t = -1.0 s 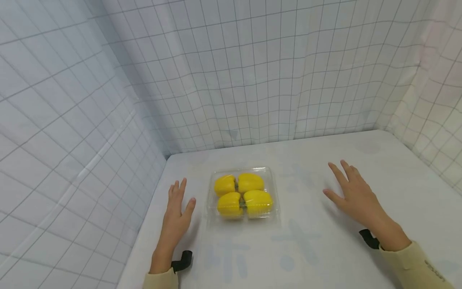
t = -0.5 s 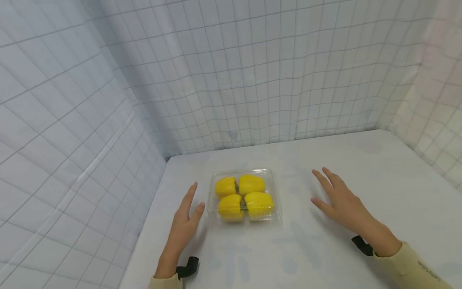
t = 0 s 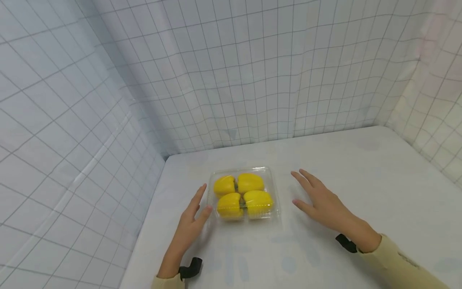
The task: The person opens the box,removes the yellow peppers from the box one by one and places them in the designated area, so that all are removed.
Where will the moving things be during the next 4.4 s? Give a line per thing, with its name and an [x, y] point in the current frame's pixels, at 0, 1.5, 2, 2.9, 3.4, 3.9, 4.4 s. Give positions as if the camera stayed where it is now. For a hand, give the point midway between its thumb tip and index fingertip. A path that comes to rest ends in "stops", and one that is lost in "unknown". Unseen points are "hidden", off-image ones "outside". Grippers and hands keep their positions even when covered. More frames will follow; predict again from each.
left hand: [201, 196] [211, 205] [208, 206] stops
right hand: [285, 187] [264, 201] stops

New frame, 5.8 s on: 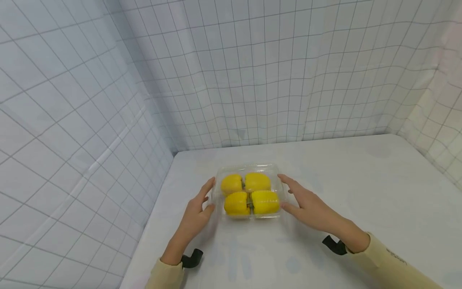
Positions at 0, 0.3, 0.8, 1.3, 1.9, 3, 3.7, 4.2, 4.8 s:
clear plastic clamshell box: [249, 191] [249, 190] [249, 189] [249, 185] [248, 179] [248, 173] [248, 175] [249, 179] [249, 181]
left hand: [207, 191] [205, 185] [204, 176] [205, 173] [207, 168] [210, 162] [211, 162] [213, 166] [214, 169]
right hand: [272, 189] [272, 184] [272, 175] [272, 170] [271, 164] [268, 155] [268, 158] [268, 160] [269, 163]

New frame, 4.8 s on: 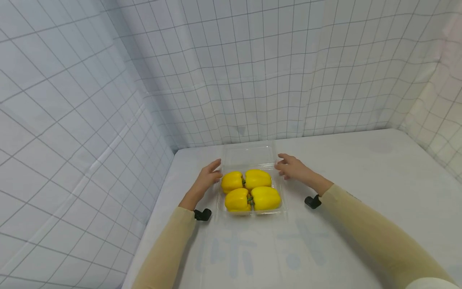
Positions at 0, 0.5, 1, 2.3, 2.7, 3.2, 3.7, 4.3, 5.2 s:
yellow bell pepper: [258, 178] [258, 178] [258, 178] [258, 178] [258, 178] [258, 177] [259, 175] [261, 171] [273, 161]
left hand: [214, 166] [209, 169] [210, 182] [212, 190] stops
right hand: [269, 160] [267, 158] [255, 165] [242, 178] [241, 179] [240, 176] [242, 173] [247, 168] [263, 156]

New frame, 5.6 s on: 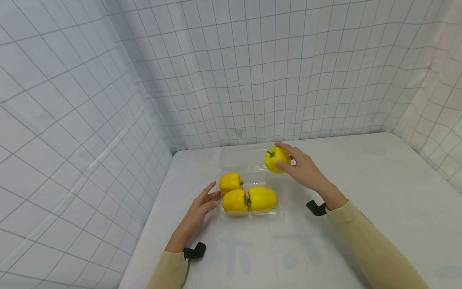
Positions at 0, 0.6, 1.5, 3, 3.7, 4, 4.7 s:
yellow bell pepper: [278, 160] [291, 162] [292, 181] [302, 176] stops
right hand: [268, 154] [281, 157] [284, 171] [289, 172] [288, 166] [282, 167] [264, 182]

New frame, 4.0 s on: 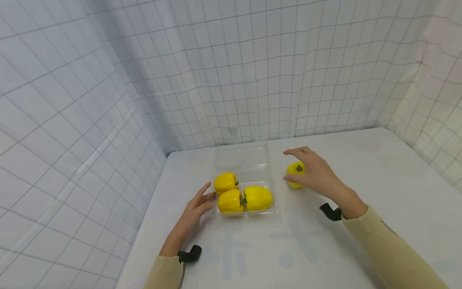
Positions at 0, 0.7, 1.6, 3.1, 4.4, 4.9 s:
yellow bell pepper: [258, 198] [258, 198] [259, 199] [258, 199] [259, 195] [259, 188]
right hand: [277, 166] [259, 182] [244, 196] [242, 195] [244, 191] [245, 183]

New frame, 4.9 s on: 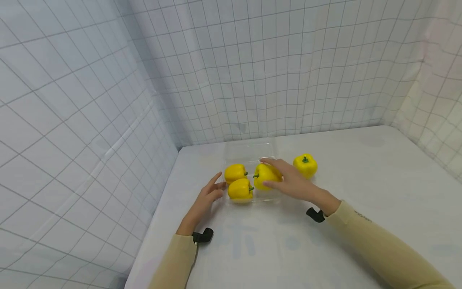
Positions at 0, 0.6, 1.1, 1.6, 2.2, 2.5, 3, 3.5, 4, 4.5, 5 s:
yellow bell pepper: [268, 177] [275, 172] [279, 170] [286, 168] [297, 168] [303, 170] [309, 176] [309, 185] [314, 186] stops
right hand: [254, 172] [263, 166] [268, 164] [279, 161] [290, 162] [296, 164] [303, 174] [303, 182] [306, 188] stops

